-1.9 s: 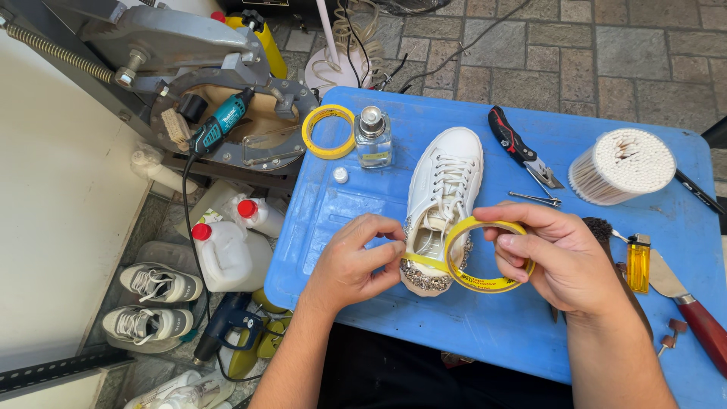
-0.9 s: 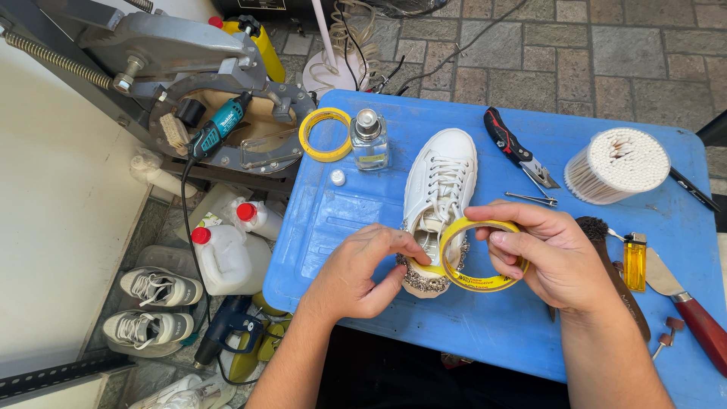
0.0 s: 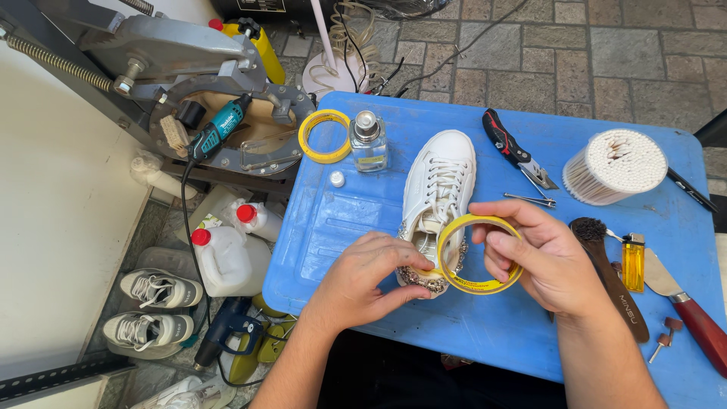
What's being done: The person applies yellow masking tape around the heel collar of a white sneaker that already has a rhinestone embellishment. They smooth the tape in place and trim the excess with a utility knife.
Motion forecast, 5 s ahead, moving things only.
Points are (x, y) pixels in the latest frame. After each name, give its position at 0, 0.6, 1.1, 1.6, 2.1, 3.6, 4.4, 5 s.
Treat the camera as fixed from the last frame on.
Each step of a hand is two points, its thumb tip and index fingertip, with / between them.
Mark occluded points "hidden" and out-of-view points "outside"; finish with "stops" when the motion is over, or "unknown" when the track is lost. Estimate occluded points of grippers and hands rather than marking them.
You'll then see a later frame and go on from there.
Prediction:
yellow masking tape roll: (480, 253) (492, 269) (494, 286) (489, 296) (475, 316) (465, 316) (458, 328) (448, 311)
left hand: (430, 299)/(425, 265) (444, 302)/(439, 271) (451, 297)/(454, 282) (455, 294)/(457, 285) (457, 300)/(461, 287) (411, 284)/(440, 255) (391, 287)/(404, 270) (396, 289)/(406, 268)
right hand: (499, 239)/(478, 211) (520, 247)/(495, 231) (518, 268)/(498, 254) (487, 298)/(481, 268) (464, 303)/(466, 284) (448, 311)/(455, 275) (439, 315)/(429, 273) (436, 296)/(432, 264)

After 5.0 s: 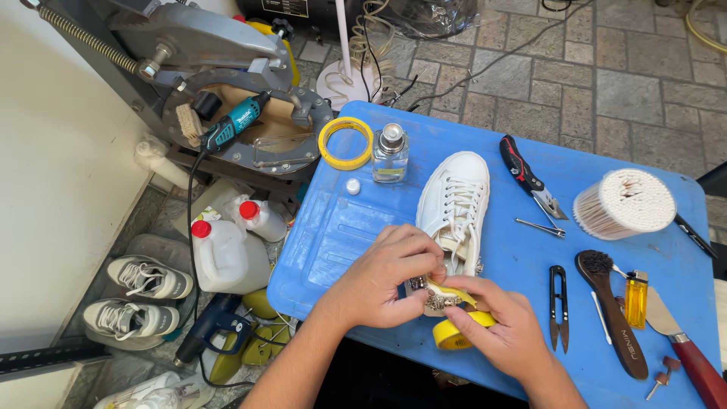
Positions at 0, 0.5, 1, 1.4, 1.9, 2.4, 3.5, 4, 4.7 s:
yellow masking tape roll: (462, 331) (461, 322) (477, 331) (475, 321) (476, 331) (567, 267) (574, 257) (582, 277) (463, 180)
left hand: (418, 303)/(431, 283) (429, 298)/(429, 284) (429, 290)/(424, 284) (432, 296)/(446, 290) (432, 298)/(444, 291) (462, 316)/(460, 278) (551, 273)/(555, 240) (574, 285)/(595, 242) (466, 221)/(455, 174)
right hand: (451, 315)/(450, 282) (452, 310)/(455, 288) (489, 297)/(474, 289) (477, 310)/(458, 293) (476, 315)/(461, 298) (627, 236)/(595, 238) (541, 287)/(579, 265) (600, 301)/(628, 275) (592, 332)/(560, 300)

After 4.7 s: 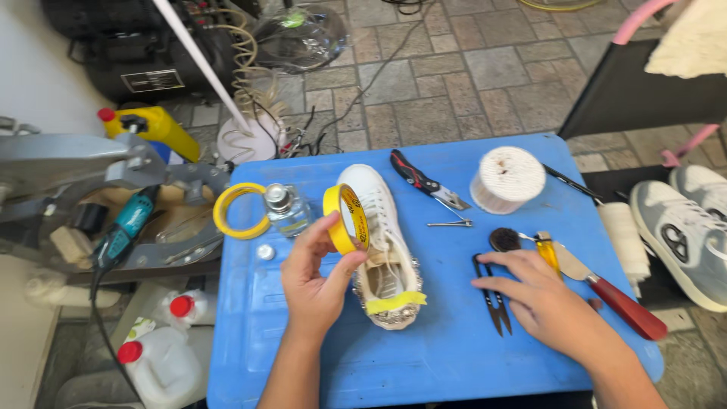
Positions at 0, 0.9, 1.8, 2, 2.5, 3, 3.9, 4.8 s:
yellow masking tape roll: (345, 219) (346, 246) (344, 264) (340, 265) (331, 275) (451, 364) (437, 265) (427, 257)
black and red utility knife: (425, 182) (425, 182) (425, 182) (425, 182) (425, 182) (427, 172) (486, 238) (475, 278)
left hand: (363, 254)/(335, 217) (367, 299)/(367, 284) (361, 315)/(371, 290) (363, 313)/(370, 288) (345, 313)/(308, 289) outside/(429, 389) (439, 296)/(427, 302) (424, 286)/(422, 289)
right hand: (512, 305)/(477, 289) (420, 263)/(408, 258) (412, 305)/(393, 293) (409, 304)/(395, 292) (421, 227)/(416, 194) (433, 185)/(420, 169) (468, 253)/(495, 237) (452, 296)/(459, 267)

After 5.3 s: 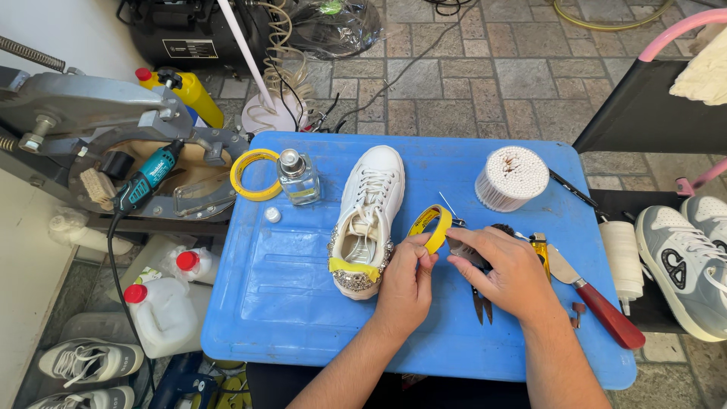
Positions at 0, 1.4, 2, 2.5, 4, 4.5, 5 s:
yellow masking tape roll: (429, 229) (430, 232) (433, 234) (430, 235) (460, 244) (494, 247) (510, 257)
black and red utility knife: (473, 254) (479, 256) (489, 251) (478, 255) (472, 244) stops
left hand: (427, 259)/(424, 258) (429, 261)/(426, 262) (431, 262)/(427, 261) (437, 261)/(425, 259) (442, 258)/(443, 232) (450, 249)/(454, 244) (460, 238)/(462, 239)
right hand: (451, 263)/(452, 231) (453, 267)/(452, 239) (462, 260)/(466, 225) (454, 264)/(456, 235) (475, 256)/(467, 237) (508, 245)/(509, 243) (491, 246)/(531, 248)

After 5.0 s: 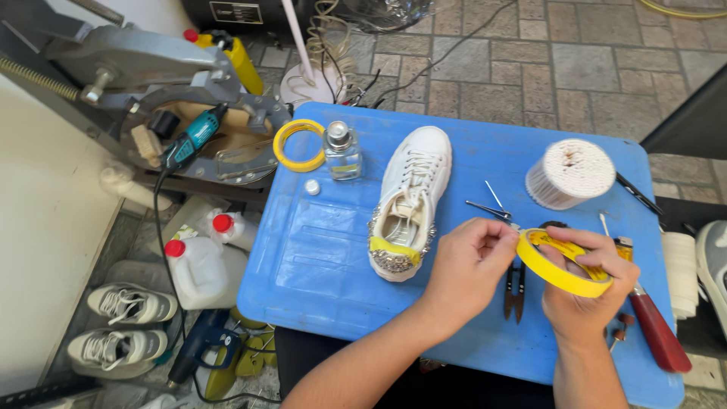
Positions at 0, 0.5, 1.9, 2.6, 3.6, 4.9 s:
yellow masking tape roll: (565, 262) (471, 261) (429, 265) (433, 269) (452, 281) (431, 288)
left hand: (511, 236)/(512, 237) (384, 235)/(387, 235) (356, 232)/(359, 236) (401, 286)/(397, 239) (413, 282)/(400, 247) (409, 268)/(399, 257)
right hand: (541, 248)/(589, 256) (482, 270)/(489, 257) (445, 274)/(440, 240) (458, 305)/(443, 264) (457, 299)/(457, 270) (416, 273)/(413, 266)

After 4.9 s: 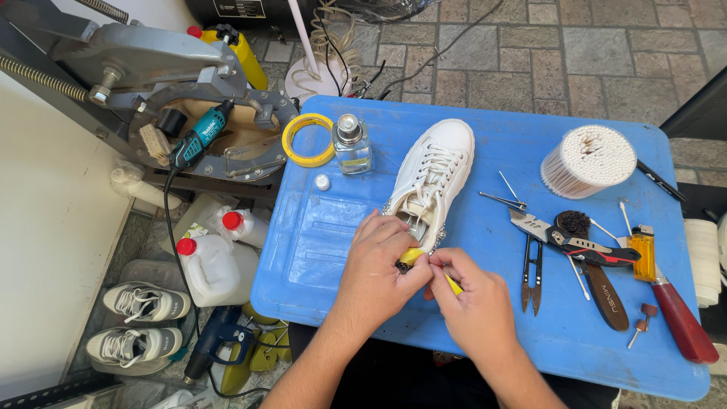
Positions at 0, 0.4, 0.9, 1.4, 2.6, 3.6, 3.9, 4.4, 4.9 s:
yellow masking tape roll: (448, 283) (451, 285) (492, 269) (493, 270) (462, 284) (462, 284) (462, 284) (495, 293) (470, 338)
left hand: (424, 263)/(413, 252) (428, 256)/(415, 244) (423, 258)/(423, 241) (388, 241)/(402, 230) (387, 260)/(411, 242) (397, 259)/(417, 239) (413, 279)/(417, 247) (458, 329)/(453, 293) (454, 324)/(447, 314)
right hand: (431, 268)/(428, 261) (427, 289)/(432, 279) (456, 295)/(466, 287) (452, 302)/(463, 299) (448, 266)/(434, 248) (435, 265)/(428, 245) (460, 271)/(466, 250) (506, 318)/(505, 301) (479, 349)/(471, 297)

